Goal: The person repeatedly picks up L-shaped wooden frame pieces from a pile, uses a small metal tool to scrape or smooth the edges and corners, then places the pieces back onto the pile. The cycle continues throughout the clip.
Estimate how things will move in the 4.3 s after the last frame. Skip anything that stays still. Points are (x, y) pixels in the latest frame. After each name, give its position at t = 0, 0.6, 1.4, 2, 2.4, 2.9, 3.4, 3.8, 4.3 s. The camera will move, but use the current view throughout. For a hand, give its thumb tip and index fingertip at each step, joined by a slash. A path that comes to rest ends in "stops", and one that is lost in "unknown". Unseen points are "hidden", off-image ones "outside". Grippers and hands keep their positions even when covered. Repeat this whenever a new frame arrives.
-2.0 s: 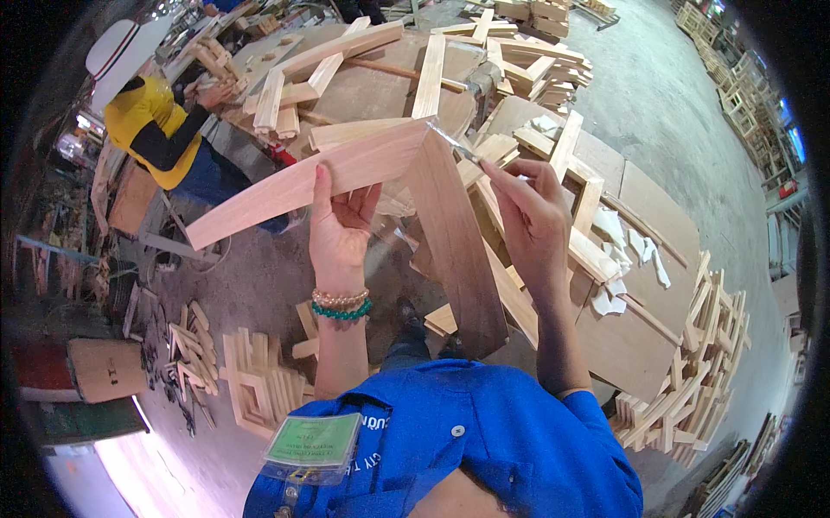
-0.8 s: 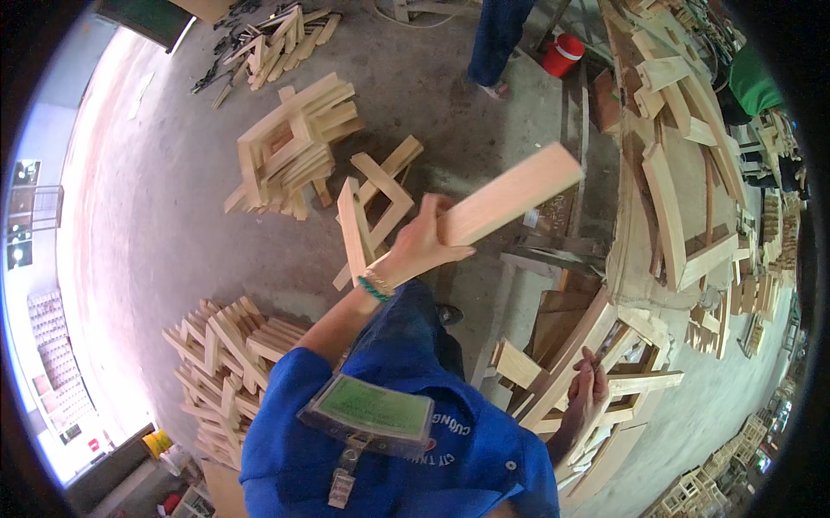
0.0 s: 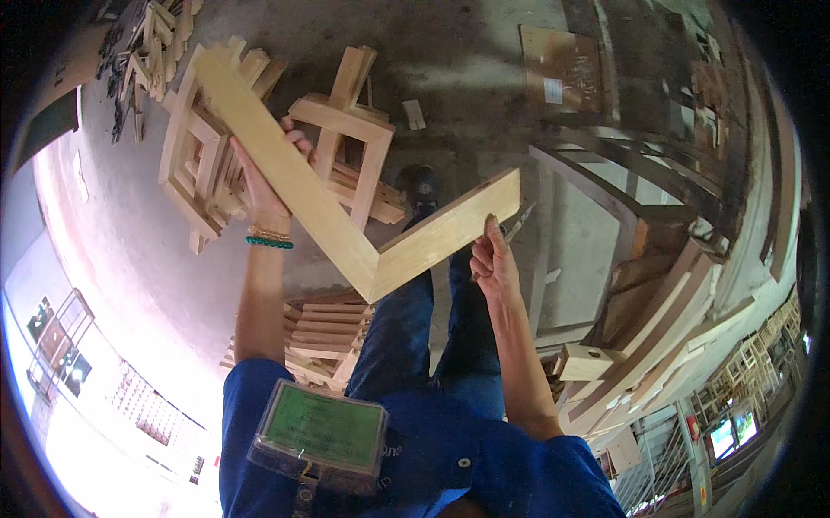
L-shaped wooden frame piece: (324, 227) (367, 134) (321, 96) (333, 99) (336, 103) (336, 105) (356, 92) (464, 170) (464, 170)
small metal scraper tool: (516, 227) (492, 223) (479, 269) (471, 274) (470, 281) (468, 280) (465, 280) (456, 282) (634, 388)
left hand: (229, 143)/(288, 123) (309, 176)/(323, 173) (327, 158)/(315, 147) (327, 156)/(312, 141) (324, 148)/(307, 132) (326, 144)/(312, 132) (333, 142)/(305, 124) (384, 213)/(356, 190) (692, 180)/(695, 133)
right hand: (499, 220)/(486, 235) (473, 225)/(465, 230) (460, 282)/(459, 280) (455, 284)/(455, 284) (456, 291)/(454, 290) (453, 293)/(452, 291) (453, 294)/(452, 290) (453, 308)/(444, 299) (615, 409)/(614, 384)

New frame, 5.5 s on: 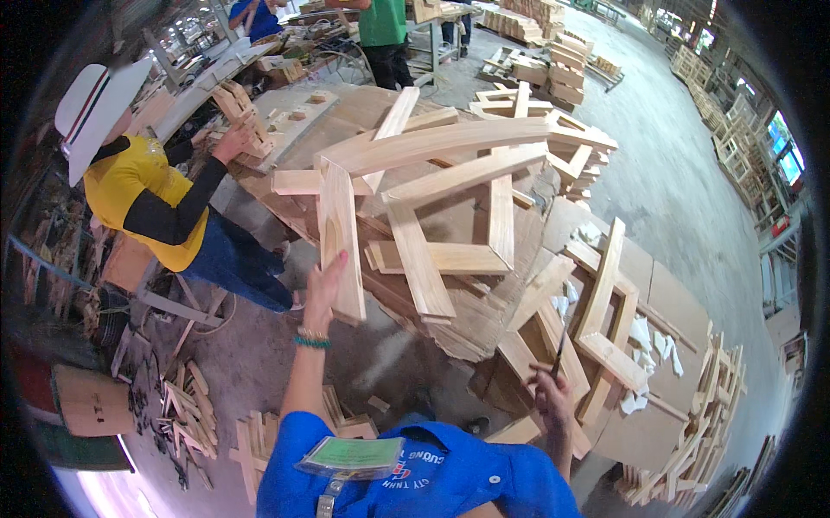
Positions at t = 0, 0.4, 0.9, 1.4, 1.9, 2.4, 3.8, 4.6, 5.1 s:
L-shaped wooden frame piece: (389, 149) (544, 246) (643, 374) (635, 394) (603, 403) (642, 355) (351, 440) (351, 460) (344, 439)
small metal scraper tool: (559, 356) (608, 327) (706, 329) (687, 347) (686, 375) (683, 399) (418, 424) (383, 437) (372, 441)
left hand: (345, 250)/(341, 251) (442, 364)/(428, 353) (492, 411)/(484, 391) (497, 377)/(489, 349) (493, 417)/(551, 379) (553, 417)/(550, 399) (367, 491)/(361, 484) (353, 496)/(331, 501) (365, 446)/(356, 448)
right hand: (541, 374)/(532, 368) (589, 337)/(573, 322) (696, 340)/(655, 327) (675, 352)/(653, 325) (645, 379)/(619, 351) (670, 393)/(655, 380) (422, 427)/(393, 405) (390, 456)/(376, 439) (376, 452)/(376, 446)

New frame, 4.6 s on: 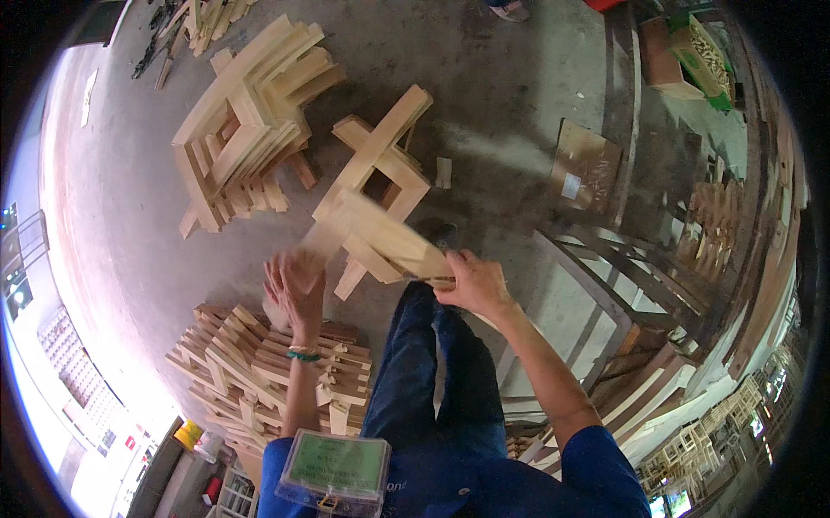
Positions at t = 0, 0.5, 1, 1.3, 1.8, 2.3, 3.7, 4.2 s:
L-shaped wooden frame piece: (386, 236) (402, 193) (398, 206) (396, 210) (395, 206) (420, 216) hidden hidden
small metal scraper tool: (500, 296) (434, 241) (479, 298) (463, 309) (470, 313) (471, 339) (575, 466) (571, 487)
left hand: (319, 271)/(284, 253) (413, 231)/(395, 214) (393, 236)/(375, 209) (390, 242)/(375, 214) (386, 249)/(365, 209) (422, 270)/(395, 223) (773, 278)/(787, 255) unknown
right hand: (439, 291)/(448, 251) (424, 261)/(428, 248) (468, 309)/(469, 305) (454, 326)/(454, 317) (463, 329)/(463, 322) (489, 362)/(475, 351) (567, 470)/(568, 460) (554, 496)/(557, 486)

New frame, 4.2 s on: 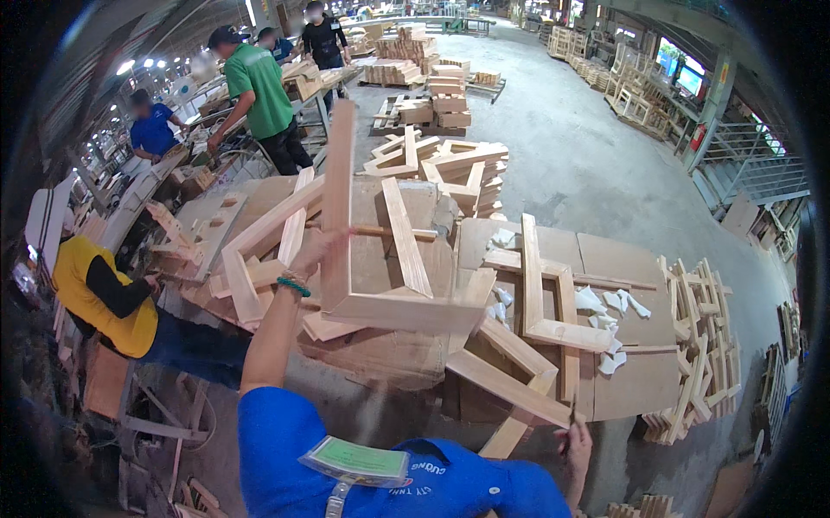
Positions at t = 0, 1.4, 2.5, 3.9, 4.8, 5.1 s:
L-shaped wooden frame piece: (336, 253) (450, 383) (468, 386) (501, 350) (500, 355) (501, 357)
small metal scraper tool: (573, 404) (518, 429) (533, 404) (563, 355) (561, 381) (558, 384)
left hand: (353, 231)/(347, 228) (403, 340)/(418, 315) (426, 347)/(431, 324) (459, 348)/(457, 344) (457, 355)/(456, 350) (456, 356)/(458, 352)
right hand: (573, 425)/(569, 419) (554, 436)/(542, 430) (568, 417)/(558, 406) (583, 378)/(578, 364) (580, 402)/(576, 389) (582, 405)/(574, 393)

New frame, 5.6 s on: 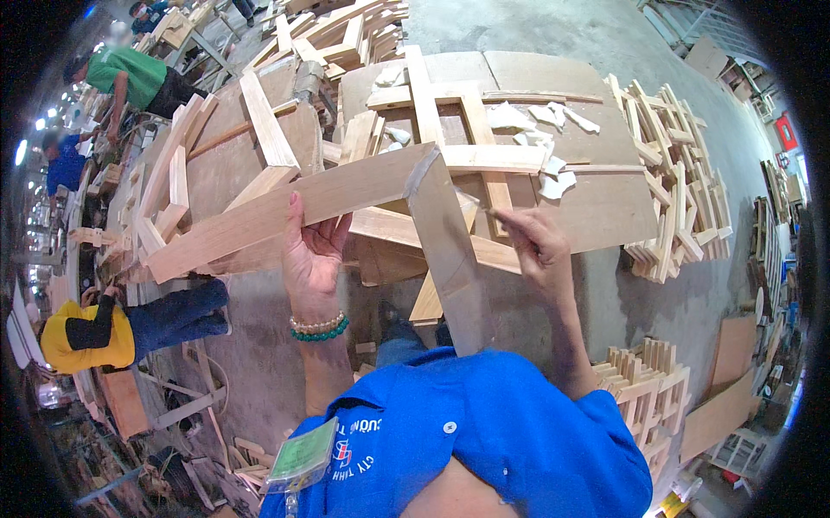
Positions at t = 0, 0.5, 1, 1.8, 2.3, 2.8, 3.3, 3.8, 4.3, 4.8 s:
L-shaped wooden frame piece: (367, 183) (377, 188) (377, 189) (475, 237) (507, 143) (432, 164) (458, 182) (432, 184) (429, 189) (417, 184)
small metal scraper tool: (482, 207) (458, 218) (479, 213) (660, 237) (642, 241) (624, 232) (632, 254) (586, 258) (505, 257) (519, 253)
left hand: (292, 199)/(309, 191) (308, 199)/(321, 195) (314, 197)/(325, 193) (523, 240)/(516, 189) (440, 46)/(452, 54) (437, 131)/(404, 142) (447, 156)/(414, 179) (425, 202)/(386, 191) (449, 306)/(422, 276) (418, 274)/(408, 262)
right hand: (511, 233)/(499, 213) (491, 247)/(476, 225) (513, 240)/(500, 219) (643, 240)/(643, 228) (622, 235)/(617, 225) (608, 240)/(603, 233) (612, 256)/(608, 250) (582, 260)/(577, 255) (501, 273)/(498, 269) (506, 262)/(507, 265)

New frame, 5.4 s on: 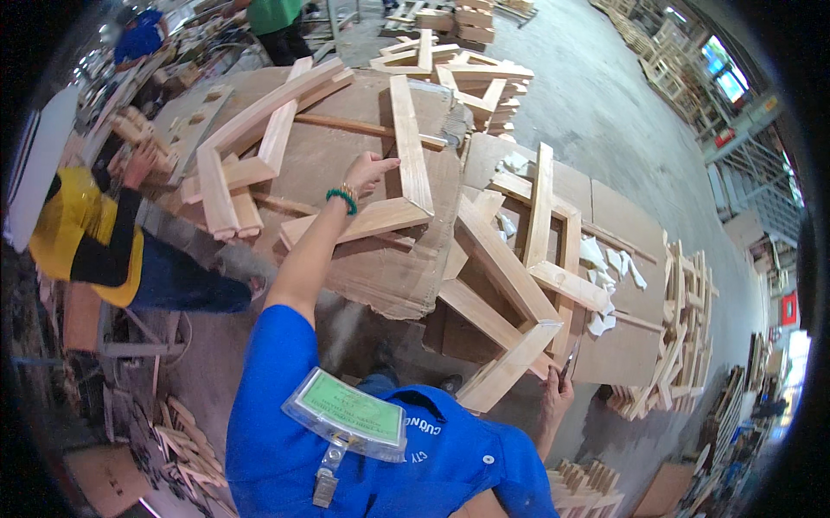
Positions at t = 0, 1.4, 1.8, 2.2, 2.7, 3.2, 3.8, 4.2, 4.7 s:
L-shaped wooden frame piece: (411, 164) (466, 251) (464, 254) (466, 256) (478, 260) (471, 260) stops
small metal scraper tool: (565, 369) (501, 311) (488, 313) (485, 328) (505, 316) (500, 314) (505, 313) (510, 313) (494, 318)
left hand: (407, 165)/(391, 168) (435, 221)/(429, 215) (438, 224)/(428, 215) (442, 227)/(427, 215) (454, 232)/(440, 217) (446, 231)/(438, 220) (444, 231)/(439, 222) (437, 228)/(432, 218) (441, 230)/(432, 217)
right hand: (556, 374)/(553, 372) (512, 347)/(514, 326) (501, 353)/(500, 330) (495, 358)/(495, 335) (511, 354)/(516, 332) (508, 351)/(513, 329) (514, 347)/(516, 332) (514, 351)/(517, 332) (502, 358)/(505, 336)

